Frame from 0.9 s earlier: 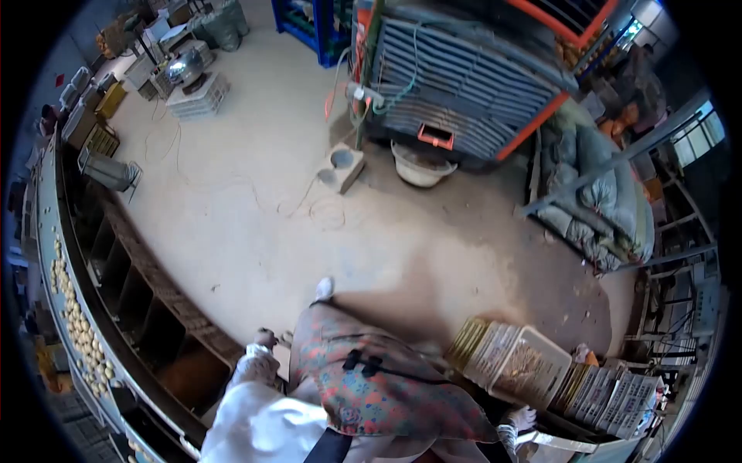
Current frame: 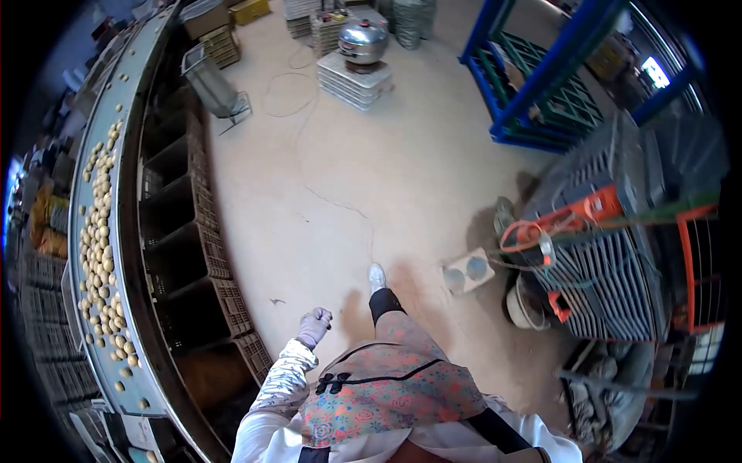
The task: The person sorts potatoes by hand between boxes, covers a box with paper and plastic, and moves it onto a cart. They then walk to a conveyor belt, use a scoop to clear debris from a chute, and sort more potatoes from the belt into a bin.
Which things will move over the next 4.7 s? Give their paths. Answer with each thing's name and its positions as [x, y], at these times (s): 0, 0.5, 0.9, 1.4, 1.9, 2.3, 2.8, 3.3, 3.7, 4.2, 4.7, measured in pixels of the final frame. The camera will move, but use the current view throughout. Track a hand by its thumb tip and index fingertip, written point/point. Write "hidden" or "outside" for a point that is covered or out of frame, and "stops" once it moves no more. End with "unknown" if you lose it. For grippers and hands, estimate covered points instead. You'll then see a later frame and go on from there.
left hand: [328, 313]/[328, 317] [265, 264]/[272, 272] [254, 186]/[253, 192] [245, 82]/[247, 86] [217, 65]/[219, 64] [231, 0]/[231, 4] outside outside outside outside outside
right hand: [466, 392]/[467, 393] [391, 134]/[392, 135] [363, 130]/[366, 132] [345, 75]/[347, 77] [281, 28]/[283, 29] [285, 27]/[287, 28] outside outside outside outside outside

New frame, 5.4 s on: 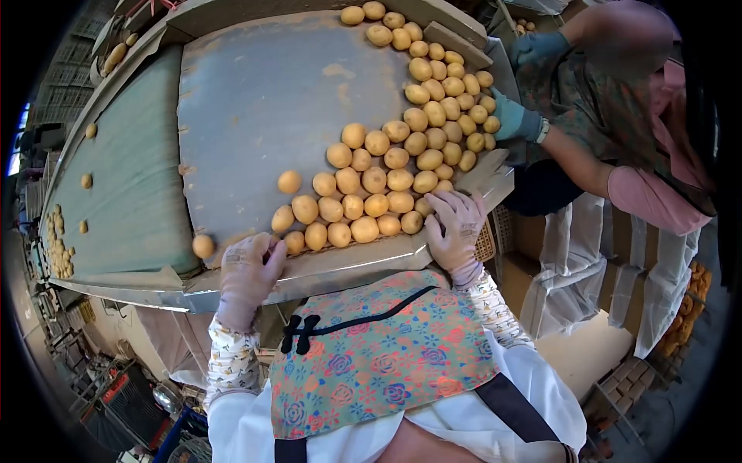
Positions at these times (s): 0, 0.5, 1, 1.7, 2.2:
bunch of yellow potatoes: [377, 179] [368, 174] [364, 181] [389, 187] [390, 169]
left hand: [284, 248]/[275, 252] [239, 143]/[234, 128] [242, 149]/[234, 136] [295, 226]/[282, 230] [297, 225]/[291, 221]
right hand: [434, 215]/[434, 197] [355, 188]/[359, 137] [355, 201]/[349, 157] [388, 201]/[393, 158] [375, 181]/[381, 145]

